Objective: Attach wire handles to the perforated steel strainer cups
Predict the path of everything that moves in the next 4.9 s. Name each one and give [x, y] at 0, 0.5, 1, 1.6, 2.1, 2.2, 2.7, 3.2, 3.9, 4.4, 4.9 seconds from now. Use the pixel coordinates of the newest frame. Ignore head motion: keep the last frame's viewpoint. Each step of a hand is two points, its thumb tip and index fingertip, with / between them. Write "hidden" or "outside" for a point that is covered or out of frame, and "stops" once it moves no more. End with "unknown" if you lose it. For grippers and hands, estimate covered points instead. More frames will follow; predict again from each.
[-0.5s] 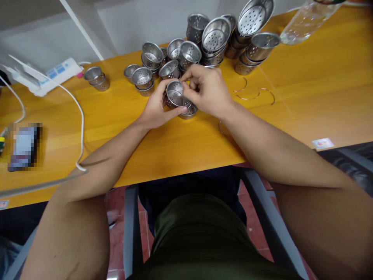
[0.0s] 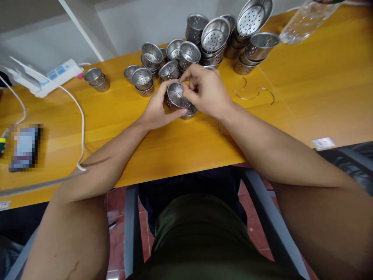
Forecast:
perforated steel strainer cup: [177, 95] [170, 94] [169, 94] [168, 93] [166, 89] [167, 90] [127, 60] [139, 71] stops
perforated steel strainer cup: hidden hidden hidden hidden hidden hidden [201, 96] [201, 96] [208, 94] [204, 93] [204, 93]
curved wire handle: [178, 86] [173, 95] [172, 98] [171, 97] hidden hidden hidden hidden hidden hidden hidden
left hand: [184, 118]/[178, 81] [179, 103]/[175, 88] [182, 109]/[175, 86] [182, 107]/[173, 84] [179, 101]/[167, 77] [180, 104]/[168, 78] [182, 78]/[168, 35] [147, 73]/[134, 58] [172, 102]/[172, 79] [185, 119]/[186, 92] [182, 123]/[183, 92]
right hand: [173, 89]/[181, 88] [169, 97]/[177, 96] [176, 102]/[180, 97] [174, 104]/[179, 98] [172, 103]/[176, 96] [172, 108]/[174, 101] [181, 81]/[175, 69] [191, 73]/[184, 71] [215, 107]/[213, 107] [222, 93]/[218, 93] [223, 116]/[225, 113]

